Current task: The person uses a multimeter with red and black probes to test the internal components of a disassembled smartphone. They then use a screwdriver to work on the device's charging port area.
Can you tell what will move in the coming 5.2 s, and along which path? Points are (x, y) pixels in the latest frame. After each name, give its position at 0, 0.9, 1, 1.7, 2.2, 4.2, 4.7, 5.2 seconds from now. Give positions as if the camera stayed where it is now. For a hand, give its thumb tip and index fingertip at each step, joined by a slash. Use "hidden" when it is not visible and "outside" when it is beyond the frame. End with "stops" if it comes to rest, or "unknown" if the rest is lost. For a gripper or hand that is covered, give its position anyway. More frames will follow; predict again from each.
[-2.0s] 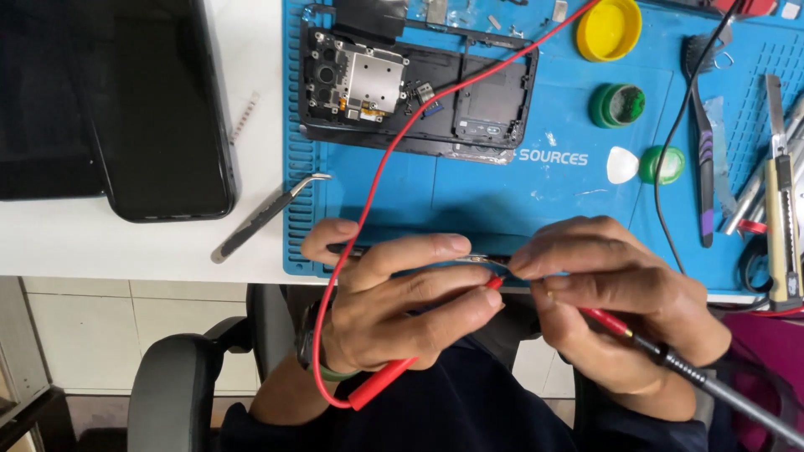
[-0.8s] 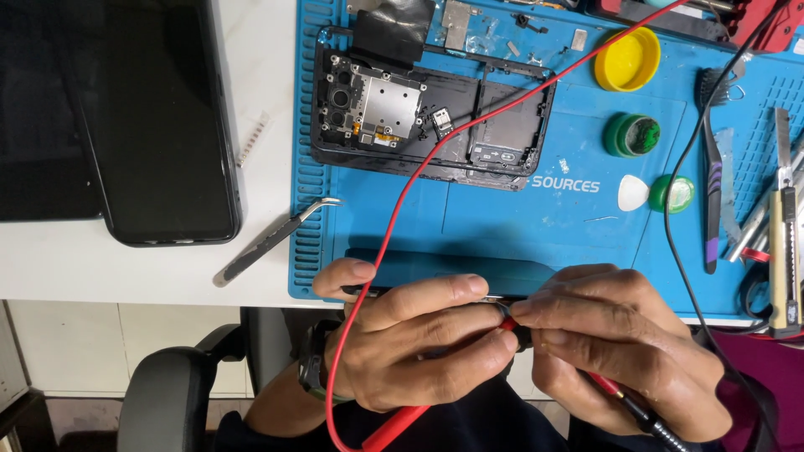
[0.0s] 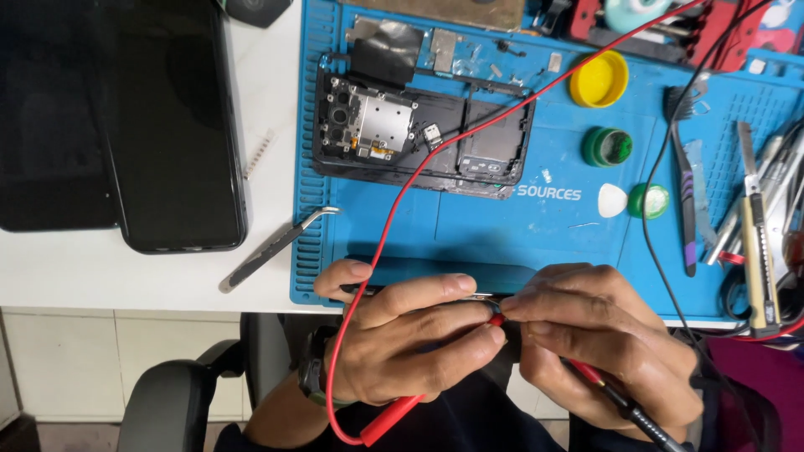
dark smartphone with glossy screen: (475, 286) (499, 314) (496, 314) (461, 276) (459, 274) (493, 327) (489, 293) (442, 281)
red multimeter probe: (412, 399) (435, 405) (430, 404) (408, 390) (404, 389) hidden hidden hidden
black multimeter probe with red tip: (626, 404) (667, 448) (687, 444) (558, 411) (555, 405) hidden hidden hidden
left hand: (472, 350)/(498, 344) (504, 355)/(517, 361) (500, 353)/(515, 356) (462, 345)/(486, 334) (458, 344)/(479, 333) (501, 342)/(482, 302) (500, 313)/(488, 275) (473, 306)/(466, 289)
right hand: (515, 341)/(534, 330) (545, 370)/(552, 362) (549, 365)/(557, 357) (492, 379)/(506, 334) (490, 377)/(502, 331) unknown

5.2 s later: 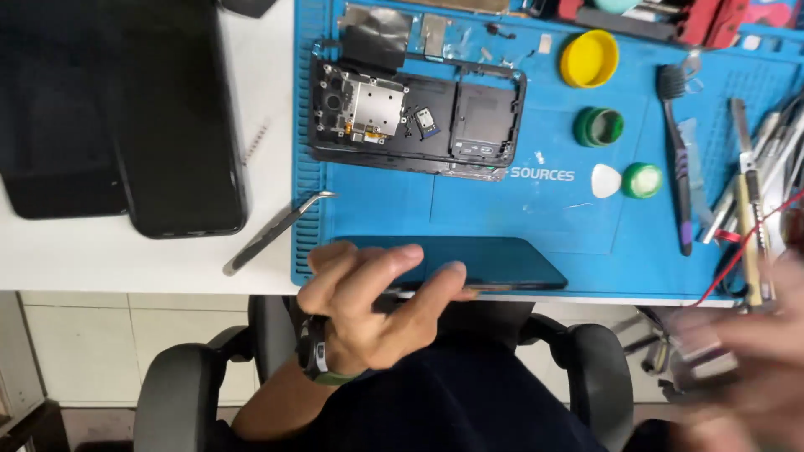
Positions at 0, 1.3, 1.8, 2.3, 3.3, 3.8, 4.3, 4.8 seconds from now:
left hand: (471, 284)/(464, 269) (449, 258)/(451, 265) (443, 263)/(452, 266) (444, 265)/(453, 266) (444, 264)/(457, 268) (450, 269)/(457, 266) (449, 266)/(457, 266) (452, 263)/(456, 265)
right hand: (627, 416)/(630, 336) (546, 372)/(569, 278) (549, 369)/(571, 271) (553, 373)/(574, 274) (545, 367)/(569, 272) (548, 361)/(570, 272) (547, 357)/(569, 270) (538, 363)/(572, 275)

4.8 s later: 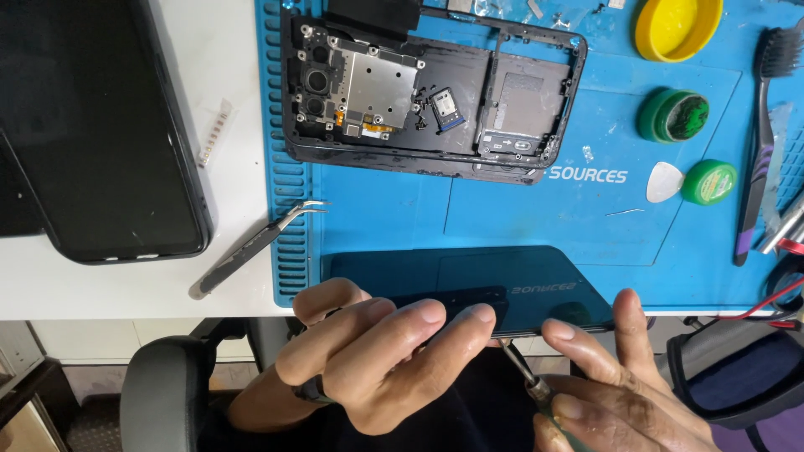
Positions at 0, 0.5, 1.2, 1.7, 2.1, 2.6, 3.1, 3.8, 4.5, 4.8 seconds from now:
left hand: (489, 323)/(494, 326) (486, 324)/(493, 325) (485, 325)/(489, 324) (484, 325)/(490, 322) (479, 323)/(486, 324) (480, 330)/(484, 322) (483, 330)/(482, 321) (475, 328)/(482, 324) (470, 323)/(482, 325) (479, 331)/(484, 324)
right hand: (579, 419)/(618, 301) (573, 425)/(612, 306) (600, 418)/(610, 309) (577, 434)/(609, 315) (578, 429)/(603, 318) (564, 445)/(575, 352) (553, 435)/(549, 377) (546, 435)/(540, 383) stops

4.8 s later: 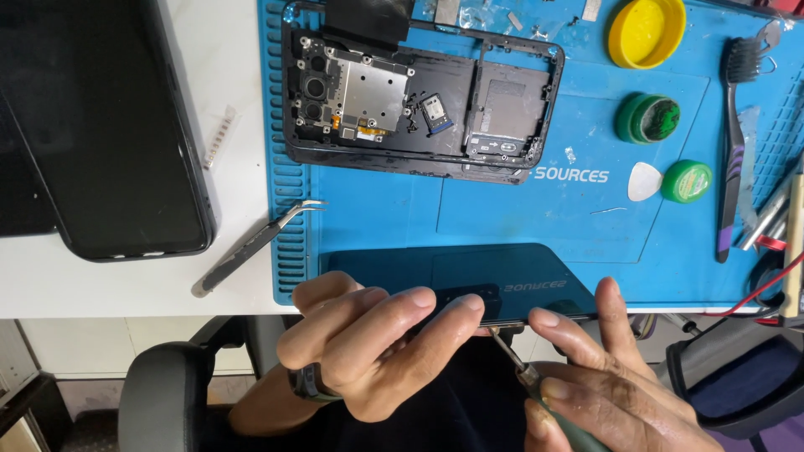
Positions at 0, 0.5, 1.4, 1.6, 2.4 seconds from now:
green-handled screwdriver-like tool: (533, 383) (530, 382) (532, 381) (531, 380) (561, 400)
right hand: (540, 424)/(533, 379) (537, 431)/(533, 374) (534, 422)/(531, 381) (536, 438)/(530, 380) (584, 438)/(574, 408)

